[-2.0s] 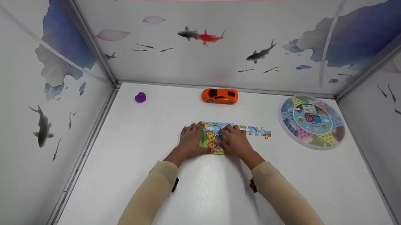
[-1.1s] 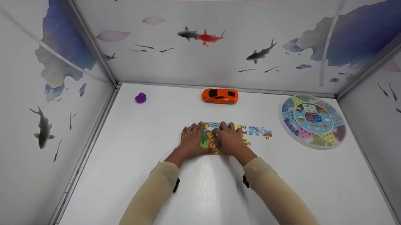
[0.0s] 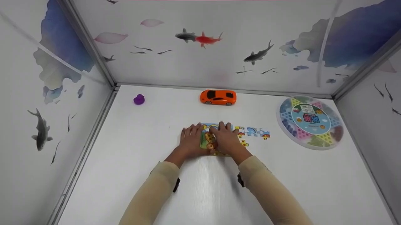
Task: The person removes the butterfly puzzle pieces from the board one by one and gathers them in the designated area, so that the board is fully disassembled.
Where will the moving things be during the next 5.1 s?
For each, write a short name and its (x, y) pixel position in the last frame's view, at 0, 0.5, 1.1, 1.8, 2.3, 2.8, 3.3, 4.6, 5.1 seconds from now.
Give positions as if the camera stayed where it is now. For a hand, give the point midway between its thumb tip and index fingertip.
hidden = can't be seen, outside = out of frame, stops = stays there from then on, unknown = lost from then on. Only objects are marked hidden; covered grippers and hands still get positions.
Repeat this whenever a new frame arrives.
purple butterfly face puzzle piece: hidden hidden hidden hidden (216, 139) (222, 139) (240, 140) (252, 144) (251, 144)
right hand: (213, 141) (212, 140) (212, 141) (214, 141) (217, 143) (222, 142) (237, 142) (254, 149) (253, 149)

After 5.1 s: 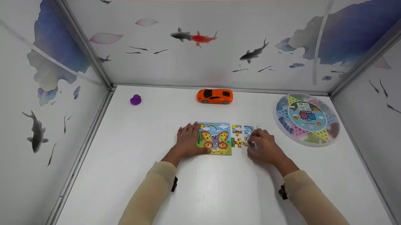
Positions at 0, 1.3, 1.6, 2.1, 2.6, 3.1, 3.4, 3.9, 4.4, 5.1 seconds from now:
right hand: (250, 147) (242, 144) (232, 143) (224, 140) (223, 139) (222, 140) (221, 138) (221, 138) (221, 139) (229, 137)

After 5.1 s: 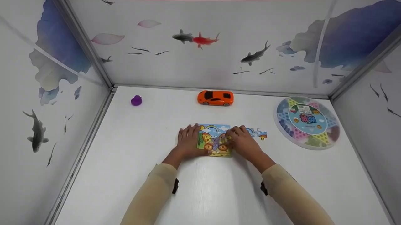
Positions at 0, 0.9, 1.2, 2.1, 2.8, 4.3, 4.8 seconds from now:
yellow wing edge puzzle piece: (229, 139) (246, 140) (255, 142) (262, 145) stops
right hand: (229, 139) (246, 141) (255, 143) (263, 147) (263, 147) (260, 145) (238, 143)

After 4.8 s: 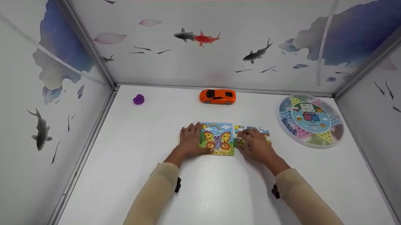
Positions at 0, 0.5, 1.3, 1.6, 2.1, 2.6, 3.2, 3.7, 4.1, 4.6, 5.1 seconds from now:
green corner puzzle piece: (207, 146) (207, 146) (207, 146) (207, 146) (207, 146) (207, 146) (204, 147) (205, 146) (205, 146) (215, 144) (236, 146)
right hand: (240, 142) (226, 146) (226, 146) (224, 145) (211, 145) (207, 145) (206, 147) (207, 146) (205, 148) (219, 145) (237, 149)

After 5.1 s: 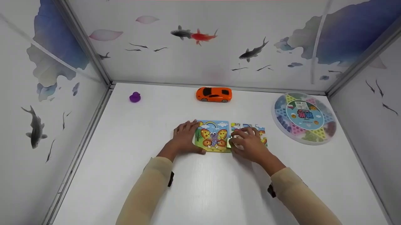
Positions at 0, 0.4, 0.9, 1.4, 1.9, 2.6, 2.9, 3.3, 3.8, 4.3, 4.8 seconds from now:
green corner puzzle piece: (232, 143) (239, 148) (236, 152) stops
right hand: (233, 146) (239, 152) (239, 157) (239, 158) (239, 158) (232, 149) (223, 144) (216, 144) (213, 145) stops

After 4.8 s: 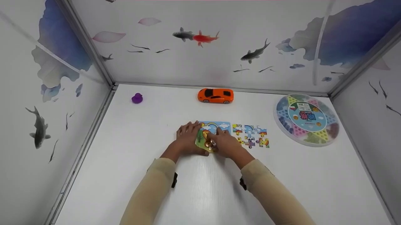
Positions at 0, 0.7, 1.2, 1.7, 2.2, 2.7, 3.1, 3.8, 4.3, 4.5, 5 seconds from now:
butterfly tail puzzle piece: (212, 144) (212, 146) (212, 146) (215, 145) (224, 143) (245, 147) (251, 152) stops
right hand: (212, 143) (212, 144) (215, 146) (215, 146) (231, 147) (250, 152) (255, 156) stops

